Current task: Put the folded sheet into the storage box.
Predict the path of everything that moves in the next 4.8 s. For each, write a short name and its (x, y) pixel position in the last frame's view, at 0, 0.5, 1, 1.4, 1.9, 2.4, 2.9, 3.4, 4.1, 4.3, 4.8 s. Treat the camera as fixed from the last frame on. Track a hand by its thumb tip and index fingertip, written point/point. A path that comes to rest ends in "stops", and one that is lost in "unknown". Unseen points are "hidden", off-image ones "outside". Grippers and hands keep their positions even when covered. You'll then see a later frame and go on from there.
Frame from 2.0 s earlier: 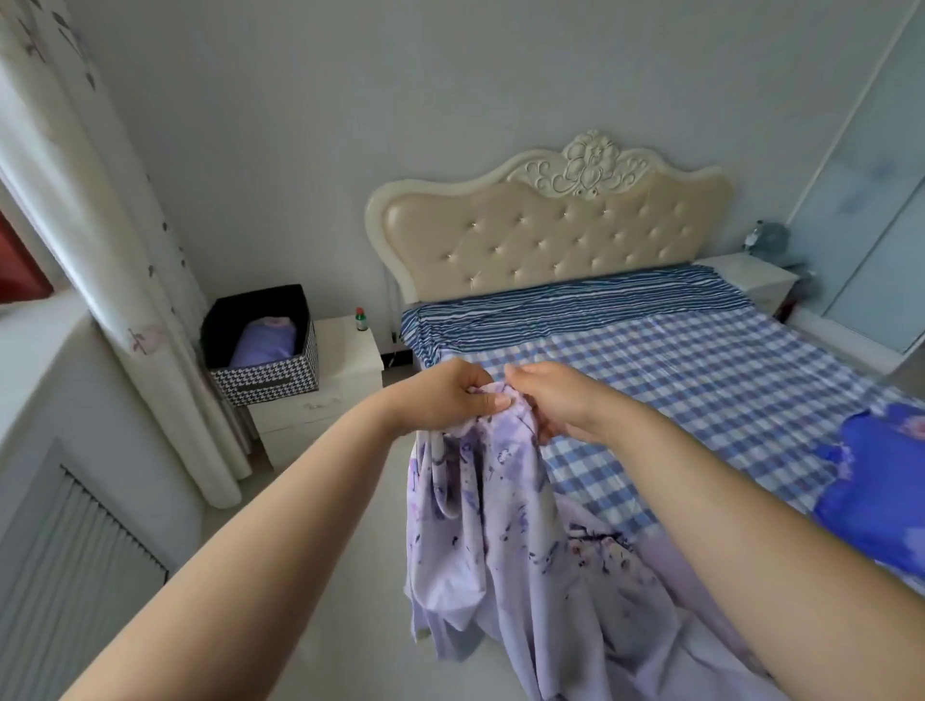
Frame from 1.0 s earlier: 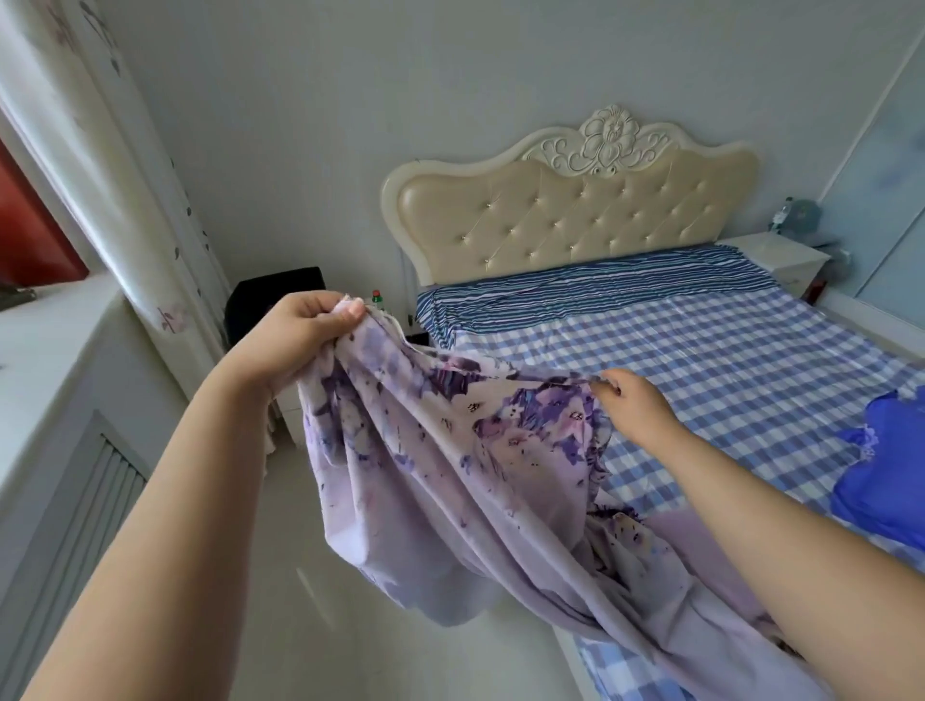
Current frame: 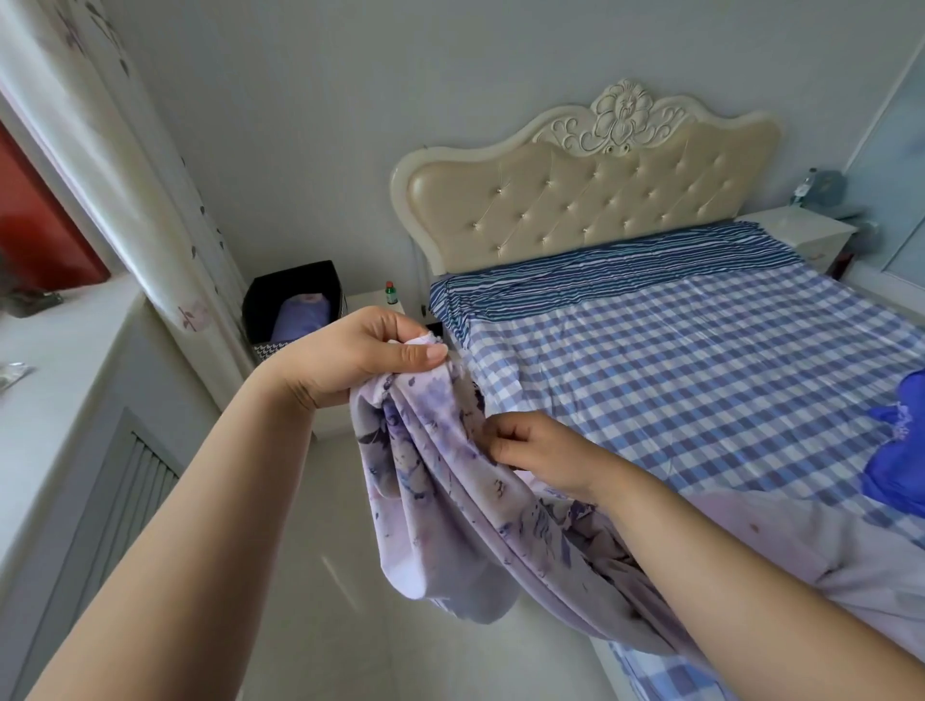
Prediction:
lilac floral bed sheet: (513, 528) (513, 542) (612, 542) (614, 545) (628, 550) (569, 568) (570, 566) (610, 547) (600, 541) (532, 533) (506, 473)
left hand: (448, 358)/(439, 383) (415, 382)/(396, 407) (436, 407)/(422, 428) (455, 416)/(442, 435) (456, 402)/(437, 426) (443, 410)/(405, 432) (436, 413)/(415, 431) (460, 412)/(443, 433) (460, 424)/(423, 448) (395, 399)/(382, 422) (283, 277)/(278, 312)
right hand: (473, 440)/(479, 465) (514, 556)/(536, 564) (494, 523)/(486, 497) (512, 508)/(506, 507) (529, 513)/(530, 523) (559, 525)/(555, 512) (559, 579)/(536, 570) (524, 539)/(531, 564) (509, 506)/(492, 520) (561, 461)/(544, 467) (599, 272)/(602, 296)

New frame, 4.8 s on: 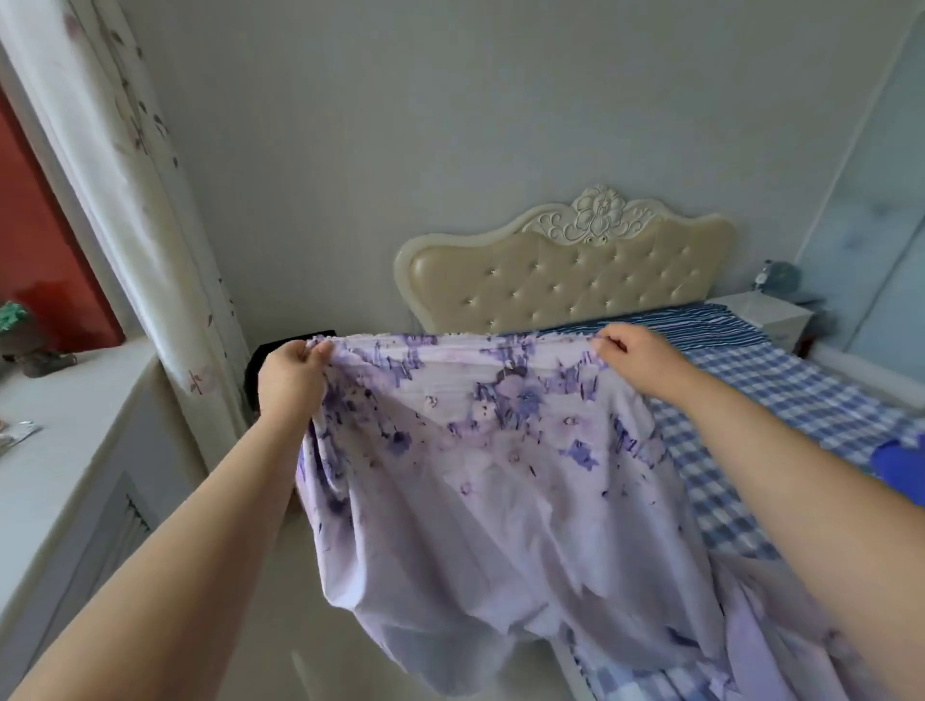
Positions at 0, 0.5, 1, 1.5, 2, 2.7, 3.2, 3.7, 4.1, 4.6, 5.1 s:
lilac floral bed sheet: (520, 520) (490, 462) (505, 474) (551, 531) (569, 566) (635, 551) (619, 588) (633, 602) (641, 609) (638, 621) (648, 625)
left hand: (325, 341)/(318, 370) (332, 265)/(316, 291) (313, 198)/(322, 226) (410, 341)/(409, 356) (585, 413)/(543, 413) (543, 386)/(514, 408) (587, 409)/(563, 431) (591, 455)/(566, 479) (584, 483)/(561, 512) (558, 497)/(535, 525) (568, 514)/(528, 540)
right hand: (595, 341)/(599, 361) (637, 225)/(642, 246) (645, 300)/(671, 321) (664, 364)/(669, 375) (565, 378)/(568, 400) (563, 581)/(579, 579) (607, 548)/(606, 558) (612, 600)/(605, 606) (615, 553)/(621, 555) (613, 592)/(618, 591) (628, 564)/(624, 556)

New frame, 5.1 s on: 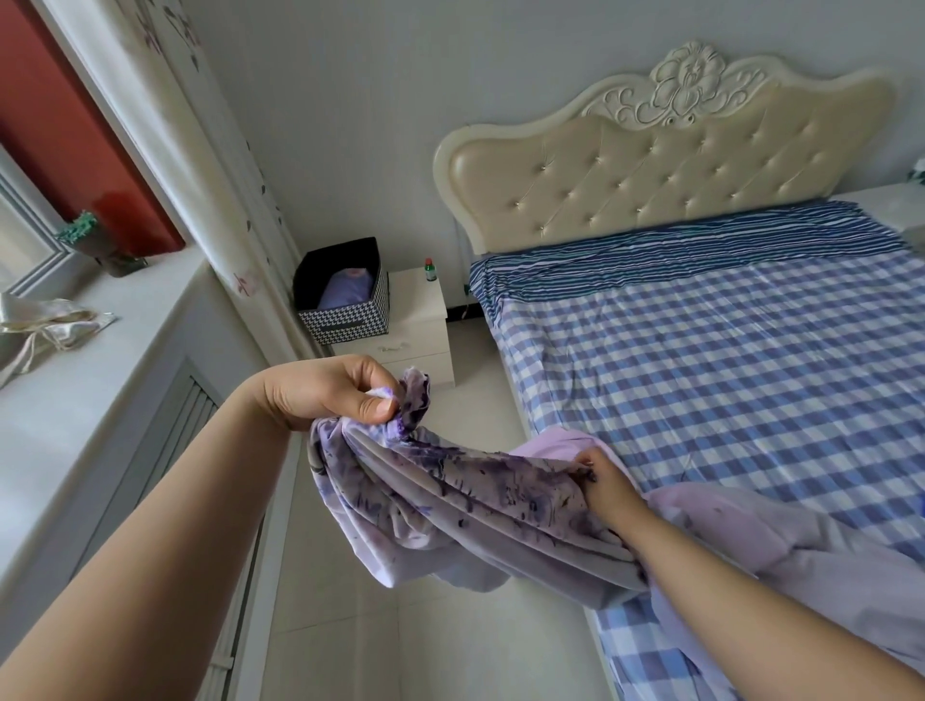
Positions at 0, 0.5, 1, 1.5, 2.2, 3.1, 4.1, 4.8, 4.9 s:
lilac floral bed sheet: (535, 528) (512, 540) (459, 525) (383, 459) (389, 493) (372, 388) (286, 321) (304, 311) (268, 306)
left hand: (405, 412)/(380, 434) (389, 416)/(365, 433) (325, 377)/(314, 398) (275, 338)/(296, 360) (353, 271)/(344, 293) (371, 208)/(367, 242) outside/(277, 37) (352, 11)/(358, 27) (352, 49)/(345, 62)
right hand: (569, 474)/(566, 467) (515, 491)/(512, 504) (530, 506)/(520, 507) (492, 498)/(500, 520) (386, 590)/(410, 613) (492, 500)/(495, 496) (394, 269)/(368, 305) (284, 31)/(307, 119) (42, 52)/(232, 143)

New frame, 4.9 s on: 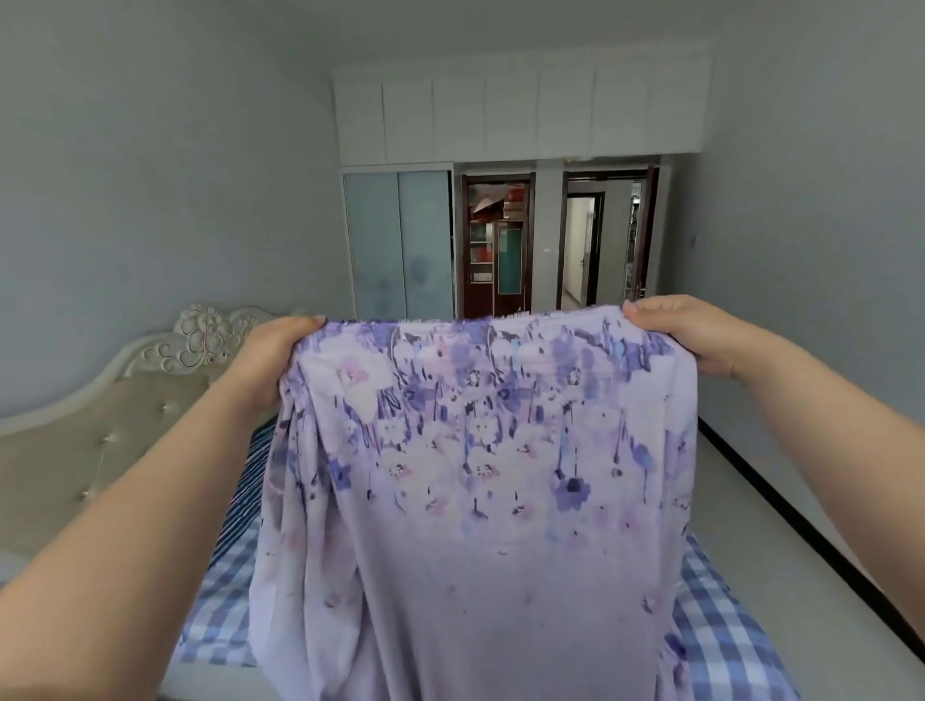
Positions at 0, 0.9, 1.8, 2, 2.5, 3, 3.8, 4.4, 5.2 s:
lilac floral bed sheet: (477, 520) (463, 589) (478, 607) (466, 619) (452, 631) (474, 644) (474, 669) (477, 680) (464, 671)
left hand: (324, 326)/(335, 335) (494, 414)/(452, 426) (450, 426)/(448, 435) (452, 426)/(447, 434) (443, 442)/(445, 448) (458, 448)/(453, 455) (480, 473)/(481, 480) (489, 476)/(474, 487) (445, 445)/(446, 458)
right hand: (623, 319)/(615, 341) (469, 381)/(476, 411) (574, 490)/(586, 498) (517, 566)/(547, 571) outside/(526, 689) (550, 596)/(552, 604) (474, 517)/(460, 549) (458, 533)/(479, 575) outside/(534, 697)

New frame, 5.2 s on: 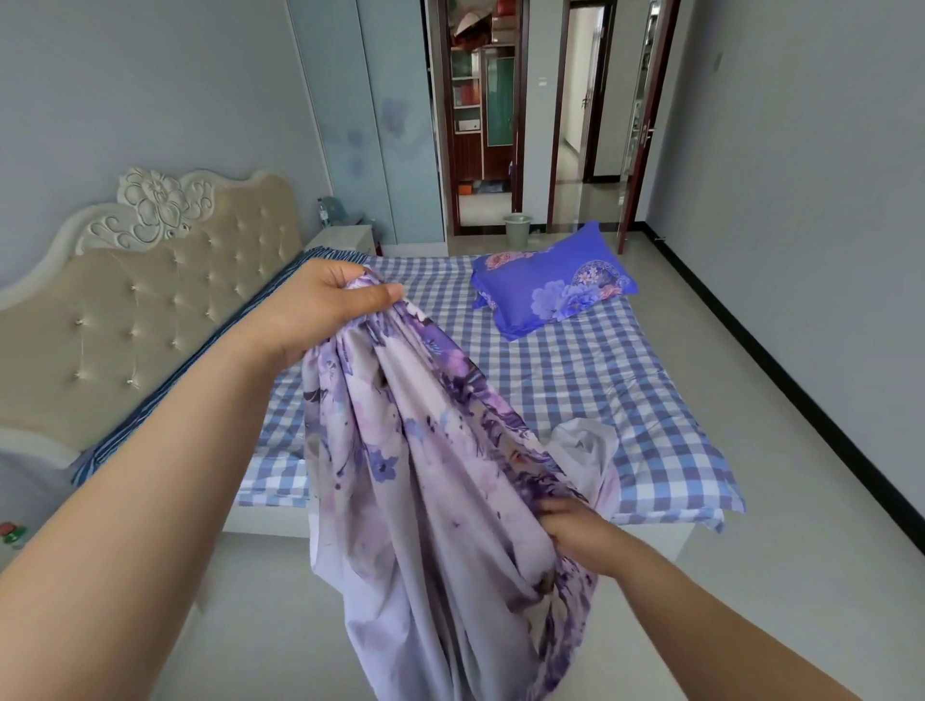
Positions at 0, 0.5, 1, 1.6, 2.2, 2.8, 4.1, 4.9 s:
lilac floral bed sheet: (441, 506) (453, 501) (436, 491) (432, 492) (435, 490) (463, 473) (430, 437) (423, 427)
left hand: (405, 293)/(407, 309) (426, 284)/(417, 302) (435, 291)/(435, 302) (416, 283)/(417, 298) (409, 277)/(406, 296) (306, 305)/(287, 334) (310, 246)/(291, 261) (274, 199)/(271, 229)
right hand: (528, 531)/(511, 520) (545, 522)/(536, 528) (497, 492)/(506, 506) (518, 497)/(507, 501) (533, 492)/(529, 492) (619, 291)/(611, 287) (658, 225)/(641, 221) (581, 274)/(581, 282)

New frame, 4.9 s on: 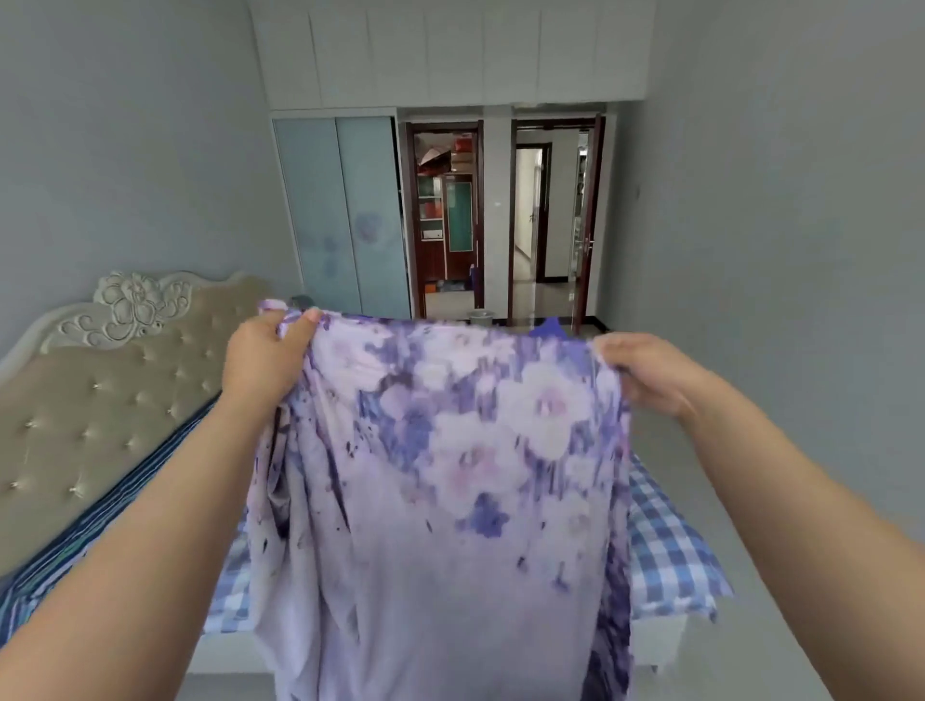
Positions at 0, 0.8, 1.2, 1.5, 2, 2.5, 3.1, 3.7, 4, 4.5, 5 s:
lilac floral bed sheet: (448, 513) (448, 579) (445, 586) (448, 591) (459, 580) (482, 607) (449, 608) (436, 599) (414, 585) (408, 569) (431, 563)
left hand: (315, 309)/(307, 333) (465, 385)/(474, 368) (462, 398)/(459, 423) (466, 410)/(458, 423) (456, 389)/(463, 404) (491, 421)/(494, 436) (438, 418)/(442, 428) (436, 423)/(441, 434) (409, 425)/(418, 413) (408, 399)/(419, 403) (415, 388)/(427, 400)
right hand: (578, 368)/(580, 374) (452, 387)/(449, 394) (482, 473)/(468, 451) (526, 483)/(541, 479) (508, 444)/(521, 434) (488, 432)/(503, 475) (516, 636)/(520, 647) (531, 598)/(541, 618) (494, 611)/(499, 622) (498, 592)/(507, 602) (525, 586)/(540, 611)

